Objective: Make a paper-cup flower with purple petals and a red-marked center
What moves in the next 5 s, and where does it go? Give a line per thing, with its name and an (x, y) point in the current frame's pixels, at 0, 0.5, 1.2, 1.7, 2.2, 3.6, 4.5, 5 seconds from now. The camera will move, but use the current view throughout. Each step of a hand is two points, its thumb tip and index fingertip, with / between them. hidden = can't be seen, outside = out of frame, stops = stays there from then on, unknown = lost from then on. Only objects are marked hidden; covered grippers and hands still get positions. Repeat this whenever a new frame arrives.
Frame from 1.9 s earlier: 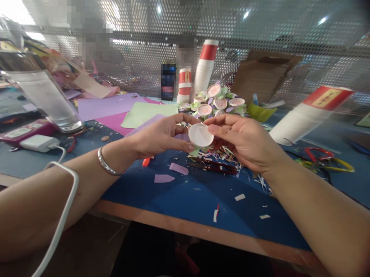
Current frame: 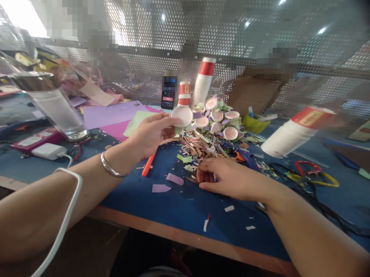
white paper-cup base with purple petals: (182, 116) (183, 123) (189, 133) (191, 136) (191, 140) (191, 143) (191, 141) (191, 147)
blue hot glue gun: (246, 158) (241, 152) (255, 146) (263, 135) (248, 138) (251, 139) (257, 136) (249, 138)
left hand: (183, 119)/(178, 118) (184, 125)/(179, 124) (188, 135)/(183, 131) (189, 140)/(183, 128) (189, 142)/(185, 138) (192, 144)/(186, 140) (191, 141)/(186, 137) (192, 148)/(188, 145)
right hand: (203, 186)/(203, 186) (242, 159)/(246, 160) (248, 148)/(252, 148) (258, 139)/(266, 146) (239, 150)/(250, 168) (237, 155)/(249, 173) (241, 155)/(254, 171) (235, 157)/(244, 173)

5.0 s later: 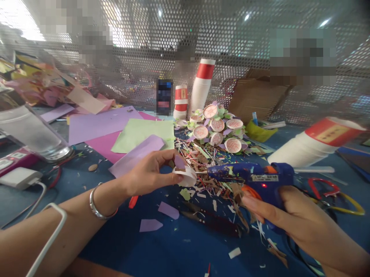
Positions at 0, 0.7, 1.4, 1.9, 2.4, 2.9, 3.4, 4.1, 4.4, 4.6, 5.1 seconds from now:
white paper-cup base with purple petals: (186, 176) (185, 177) (186, 170) (186, 180) (181, 183) (169, 166) (167, 169) (169, 183) (168, 191) (169, 192) (170, 194)
blue hot glue gun: (261, 179) (258, 182) (260, 177) (261, 176) (262, 176) (241, 177) (255, 188) stops
green paper petal strip: (181, 181) (181, 181) (181, 181) (181, 181) (181, 181) (181, 181) (185, 183) (195, 188) (189, 194) (187, 197) (187, 198)
left hand: (187, 178)/(183, 173) (186, 181)/(186, 177) (184, 173)/(183, 168) (187, 174)/(185, 175) (184, 171)/(180, 177) (174, 157)/(168, 162) (174, 160)/(166, 165) (176, 176)/(177, 176) (178, 185)/(183, 185) (178, 186)/(177, 187) (179, 188)/(180, 189)
right hand: (242, 195)/(254, 213) (241, 200)/(239, 204) (244, 196)/(255, 208) unknown

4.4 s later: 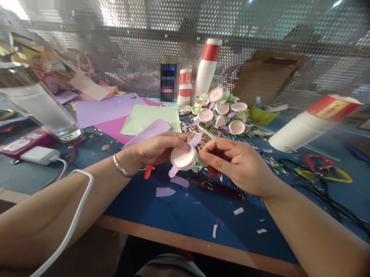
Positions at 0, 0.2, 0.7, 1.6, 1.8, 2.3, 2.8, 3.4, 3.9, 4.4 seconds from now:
white paper-cup base with purple petals: (183, 157) (183, 159) (185, 160) (184, 163) (184, 163) (178, 135) (181, 137) (182, 140) (185, 143) (187, 148)
green paper petal strip: (202, 159) (200, 162) (200, 163) (200, 166) (200, 167) (192, 128) (194, 129) (194, 132) (197, 135) hidden
green paper petal strip: (195, 168) (195, 168) (195, 168) (195, 168) (195, 168) (195, 168) (195, 166) (202, 157) (206, 156) (200, 159)
left hand: (193, 150)/(196, 152) (193, 152)/(191, 155) (194, 153)/(193, 156) (192, 157)/(196, 159) (192, 156)/(196, 160) (179, 129)/(185, 128) (183, 132)/(185, 130) (184, 136)/(186, 133) (186, 138)/(189, 138) (190, 144)/(193, 141)
right hand: (198, 156)/(202, 164) (196, 162)/(202, 165) (194, 164)/(204, 165) (196, 168)/(205, 169) (196, 164)/(204, 169) (197, 161)/(197, 162) (195, 167)/(195, 166) (202, 156)/(202, 158) (205, 155)/(206, 155) (197, 162)/(202, 159)

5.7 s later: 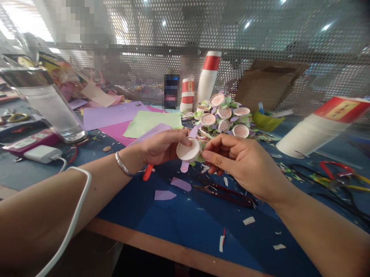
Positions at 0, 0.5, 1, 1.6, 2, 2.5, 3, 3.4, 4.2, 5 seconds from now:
white paper-cup base with purple petals: (188, 149) (189, 150) (190, 149) (190, 148) (190, 148) (194, 149) (195, 154) (194, 155) (196, 141) (204, 159)
green paper petal strip: hidden hidden hidden (202, 141) (202, 140) hidden hidden hidden (206, 130) (208, 143)
green paper petal strip: (200, 157) (201, 158) (202, 157) (202, 154) (203, 154) hidden hidden hidden (212, 138) hidden
left hand: (191, 146)/(193, 141) (193, 147)/(193, 143) (195, 145)/(193, 143) (193, 144)/(194, 139) (193, 144)/(194, 139) (197, 147)/(194, 141) (199, 153)/(194, 147) (198, 153)/(193, 148) (196, 145)/(191, 137) (205, 164)/(201, 148)
right hand: (198, 159)/(204, 158) (197, 160)/(205, 159) (198, 158)/(207, 157) (198, 156)/(206, 155) (201, 156)/(206, 153) (215, 147)/(201, 142) (212, 149)/(200, 143) (214, 149)/(197, 144) (218, 139)/(212, 133) (208, 144)/(205, 143)

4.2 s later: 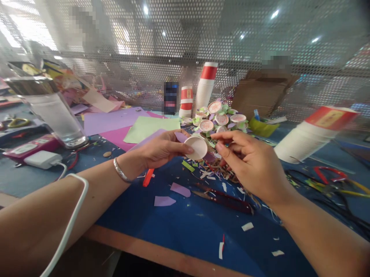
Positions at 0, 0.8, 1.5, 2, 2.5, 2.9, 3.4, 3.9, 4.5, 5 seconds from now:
white paper-cup base with purple petals: (195, 148) (203, 165) (200, 160) (199, 157) (199, 155) (195, 145) (197, 148) (199, 152) (200, 156) (199, 155)
green paper petal strip: (205, 137) (206, 150) (204, 145) (202, 143) (200, 141) (194, 131) (196, 134) (199, 136) (202, 140) (200, 140)
left hand: (195, 152)/(190, 143) (204, 170)/(200, 155) (203, 160)/(200, 150) (200, 157)/(197, 149) (202, 155)/(195, 146) (197, 142)/(189, 138) (198, 146)/(191, 139) (201, 151)/(194, 142) (204, 156)/(196, 145) (202, 154)/(196, 144)
right hand: (216, 146)/(210, 139) (206, 151)/(203, 149) (209, 150)/(207, 147) (209, 149)/(207, 142) (208, 149)/(209, 138) (207, 146)/(210, 136) (203, 152)/(207, 136) (212, 145)/(211, 136) (210, 149)/(210, 139) (208, 147)/(209, 138)

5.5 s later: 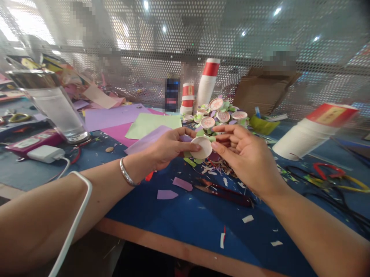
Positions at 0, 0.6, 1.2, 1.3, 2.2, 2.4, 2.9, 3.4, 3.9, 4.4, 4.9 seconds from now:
white paper-cup base with purple petals: (201, 148) (198, 141) (201, 146) (201, 147) (201, 138) (201, 138) (203, 144) (198, 134) (213, 163) (193, 192) (191, 193)
green paper petal strip: (200, 134) (194, 127) (196, 133) (196, 134) (189, 131) (187, 133) (188, 139) (182, 131) (195, 155) (177, 185) (175, 188)
green paper petal strip: (212, 139) (207, 130) (204, 132) (204, 132) hidden hidden (212, 154) (208, 144) (223, 179) (205, 202) (206, 204)
left hand: (202, 148)/(195, 139) (199, 138)/(190, 133) (201, 134)/(196, 140) (202, 136)/(197, 141) (199, 146)/(198, 137) (201, 148)/(200, 137) (203, 153)/(201, 141) (196, 140)/(189, 128) (215, 173)/(202, 148) (199, 205)/(189, 181) (181, 117)/(177, 102)
right hand: (210, 143)/(212, 132) (215, 140)/(216, 138) (216, 138)/(216, 145) (216, 138)/(217, 145) (223, 134)/(223, 140) (216, 140)/(215, 141) (215, 143)/(215, 148) (219, 143)/(220, 146) (242, 137)/(242, 140) (239, 145)/(242, 150) (245, 144)/(246, 147)

